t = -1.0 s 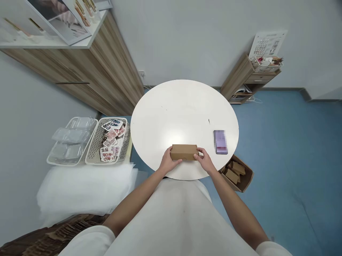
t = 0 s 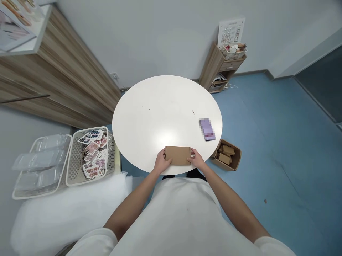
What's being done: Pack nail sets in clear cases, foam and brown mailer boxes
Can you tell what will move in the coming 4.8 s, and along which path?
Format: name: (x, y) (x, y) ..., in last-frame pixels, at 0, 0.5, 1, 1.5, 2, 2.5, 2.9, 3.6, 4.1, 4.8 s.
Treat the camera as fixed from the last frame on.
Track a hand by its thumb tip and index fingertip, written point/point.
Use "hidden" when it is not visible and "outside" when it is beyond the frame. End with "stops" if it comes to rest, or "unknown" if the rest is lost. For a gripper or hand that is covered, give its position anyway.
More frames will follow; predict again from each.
brown cardboard mailer box: (177, 156) (229, 155) (265, 151) hidden hidden hidden hidden hidden hidden hidden
white card of pink-red press-on nails: hidden hidden hidden hidden hidden hidden hidden (96, 171) (94, 171) (93, 155)
left hand: (172, 159)/(167, 149) (225, 158)/(218, 145) (252, 162)/(247, 153) (205, 154)/(201, 149) (160, 169)/(158, 164) (141, 184)/(136, 179) (95, 189)/(91, 186) (93, 175)/(91, 175) (93, 175)/(88, 173) (90, 160)/(90, 157)
right hand: (188, 158)/(189, 148) (236, 159)/(239, 154) (261, 170)/(265, 170) (228, 150)/(231, 144) (175, 161)/(172, 155) (152, 158)/(151, 157) (116, 166)/(115, 165) (102, 167)/(101, 165) (101, 166)/(99, 164) (97, 153)/(96, 145)

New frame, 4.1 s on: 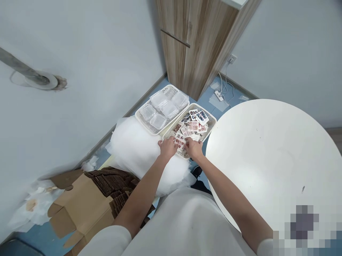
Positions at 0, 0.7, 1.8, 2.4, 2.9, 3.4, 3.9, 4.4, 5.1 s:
white card of pink-red press-on nails: (180, 144) (200, 141) (291, 244) (285, 238) (281, 224) (276, 218) (234, 175) (216, 158) (218, 153)
left hand: (177, 146)/(175, 140) (196, 143)/(194, 138) (282, 234)/(275, 229) (283, 231)/(277, 225) (273, 228)/(271, 220) (263, 217)/(270, 200) (227, 179)/(229, 165) (211, 161)/(214, 150) (211, 166)/(215, 157)
right hand: (187, 146)/(185, 141) (206, 145)/(207, 135) (295, 248)/(286, 242) (293, 240)/(284, 230) (286, 233)/(282, 227) (280, 221)/(277, 211) (233, 184)/(239, 169) (217, 165)/(222, 154) (213, 170)/(217, 160)

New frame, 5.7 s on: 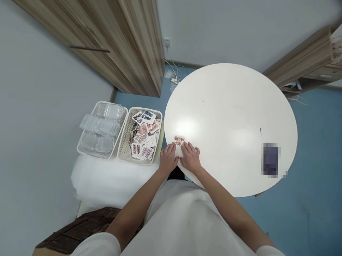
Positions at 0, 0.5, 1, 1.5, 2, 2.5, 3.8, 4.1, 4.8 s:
clear hinged plastic case: hidden hidden hidden hidden hidden (93, 130) (149, 172) (193, 189) (236, 175)
left hand: (178, 156)/(177, 145) (181, 163)/(178, 152) (193, 190)/(189, 176) (161, 223)/(149, 201) (106, 216)/(110, 190) (76, 134)/(84, 131) (141, 177)/(137, 164) unknown
right hand: (182, 157)/(182, 146) (189, 164)/(188, 152) (204, 180)/(200, 169) (175, 185)/(171, 170) (135, 167)/(131, 159) (97, 126)/(95, 119) (158, 180)/(161, 172) (197, 201)/(203, 188) (244, 180)/(241, 172)

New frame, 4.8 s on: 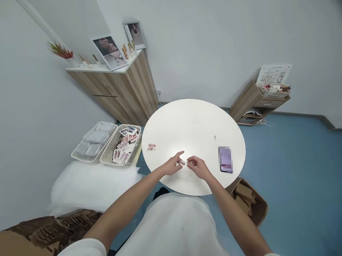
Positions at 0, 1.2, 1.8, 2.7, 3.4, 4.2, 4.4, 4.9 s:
clear hinged plastic case: (184, 162) (184, 158) (194, 158) (194, 158) (192, 161) (190, 164) (190, 163) (190, 159)
left hand: (182, 165)/(184, 151) (181, 155)/(182, 151) (189, 171)/(187, 148) (192, 167)/(191, 150) (185, 169)/(186, 164) (184, 170)/(184, 164) stops
right hand: (188, 164)/(188, 160) (192, 169)/(196, 155) (196, 169)/(197, 156) (195, 167)/(197, 155) (202, 154)/(197, 154) (194, 168)/(195, 165) stops

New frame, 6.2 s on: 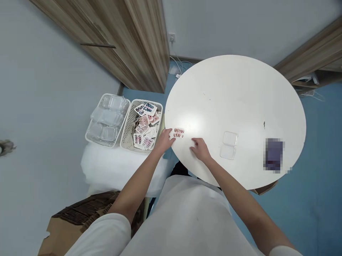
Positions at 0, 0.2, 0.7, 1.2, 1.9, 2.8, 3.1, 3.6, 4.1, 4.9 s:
white card of pink-red press-on nails: (179, 132) (179, 134) (179, 135) (208, 150) (227, 152) (227, 153) (224, 155) (221, 166) (225, 172) (224, 181)
clear hinged plastic case: (229, 146) (229, 146) (229, 146) (229, 146) (229, 146) (229, 146) (226, 150) (223, 161) (227, 167) (228, 176)
left hand: (175, 138)/(173, 130) (175, 138)/(174, 126) (176, 141)/(177, 129) (201, 156)/(205, 143) (222, 158)/(225, 145) (223, 160)/(221, 145) (223, 157)/(218, 149) (220, 165)/(214, 158) (221, 171)/(218, 162) (219, 179)/(218, 178)
right hand: (192, 147)/(192, 139) (184, 141)/(186, 130) (184, 140)/(184, 131) (212, 158)/(213, 145) (231, 159)/(232, 147) (232, 162)/(235, 146) (228, 163)/(231, 149) (228, 177)/(232, 161) (240, 178)/(238, 164) (241, 175)/(236, 163)

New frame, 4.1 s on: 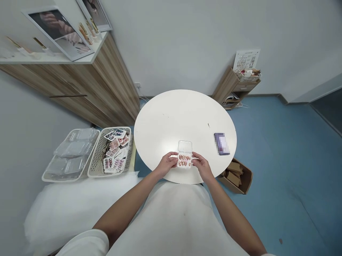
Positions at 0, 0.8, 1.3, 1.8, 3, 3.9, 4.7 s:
white card of pink-red press-on nails: (184, 161) (186, 169) (188, 165) (195, 160) (195, 153) (151, 149) (148, 147)
clear hinged plastic case: (184, 156) (187, 163) (187, 165) (196, 160) (195, 153) (151, 149) (147, 147)
left hand: (179, 159)/(179, 156) (180, 167)/(182, 169) (182, 163)/(184, 165) (193, 165)/(190, 159) (193, 159)/(188, 154) (150, 158)/(146, 151) (144, 156)/(142, 151)
right hand: (194, 160)/(193, 153) (193, 157)/(191, 153) (195, 161)/(192, 156) (204, 158)/(201, 150) (202, 155)/(201, 150) (156, 152)/(158, 146) (151, 152)/(153, 148)

